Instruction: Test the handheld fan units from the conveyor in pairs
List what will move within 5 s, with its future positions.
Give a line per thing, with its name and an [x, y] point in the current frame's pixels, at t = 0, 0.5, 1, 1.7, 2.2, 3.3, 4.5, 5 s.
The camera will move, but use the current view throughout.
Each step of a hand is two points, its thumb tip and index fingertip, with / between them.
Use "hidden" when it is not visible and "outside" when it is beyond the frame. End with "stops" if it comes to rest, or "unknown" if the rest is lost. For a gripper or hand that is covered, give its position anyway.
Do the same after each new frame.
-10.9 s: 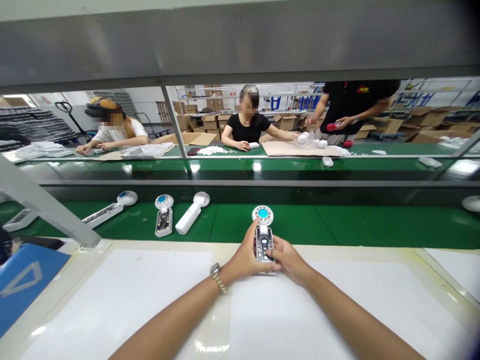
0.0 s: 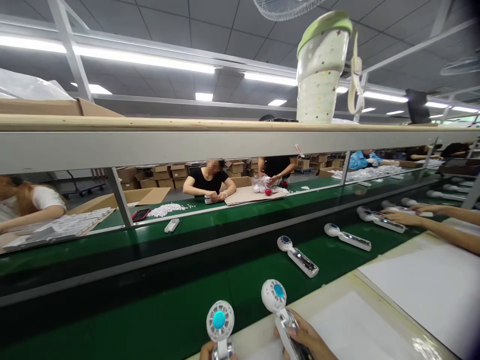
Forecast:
white handheld fan: hidden hidden [221, 350] outside outside outside outside outside
white handheld fan: [283, 320] [284, 333] [284, 346] outside outside outside outside outside

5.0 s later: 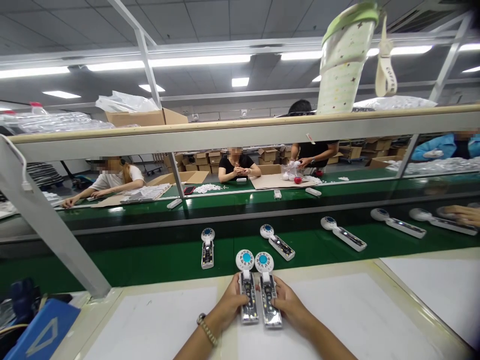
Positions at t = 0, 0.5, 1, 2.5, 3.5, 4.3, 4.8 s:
white handheld fan: [247, 287] [247, 289] [245, 291] [6, 292] stops
white handheld fan: [268, 290] [268, 293] [266, 294] [103, 277] stops
white handheld fan: [208, 248] [208, 248] [208, 248] hidden [235, 292] stops
white handheld fan: [277, 242] [277, 242] [277, 242] [211, 252] [258, 284] stops
right hand: [271, 301]/[264, 275] [270, 302]/[264, 275] [270, 303]/[265, 275] [212, 256]/[217, 258] [260, 287]/[258, 269] stops

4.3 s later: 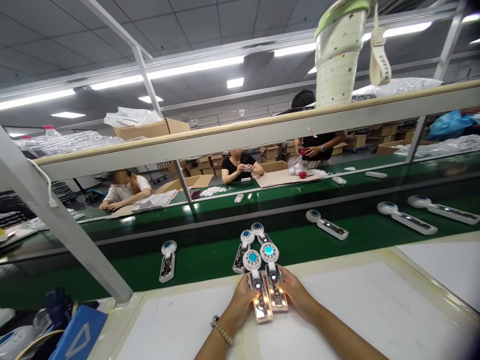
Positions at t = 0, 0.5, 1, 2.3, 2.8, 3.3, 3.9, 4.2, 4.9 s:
white handheld fan: [257, 285] [256, 286] [256, 288] hidden hidden [227, 308] [209, 252] stops
white handheld fan: [274, 277] [274, 278] [274, 280] hidden hidden [282, 287] [263, 244] stops
white handheld fan: [262, 236] [262, 236] [262, 236] [262, 236] [262, 236] [262, 236] [170, 254] [185, 261] [253, 292]
white handheld fan: [326, 224] [326, 224] [326, 224] [326, 224] [326, 224] [326, 224] [238, 239] [226, 244] [284, 287]

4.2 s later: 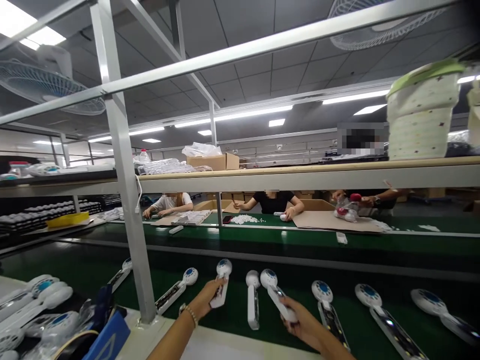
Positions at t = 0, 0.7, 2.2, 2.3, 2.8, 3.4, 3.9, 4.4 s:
white handheld fan: [226, 297] outside outside outside outside outside outside outside
white handheld fan: [277, 295] outside outside outside outside outside outside outside
right hand: [280, 302]/[282, 311] outside outside outside outside outside outside outside

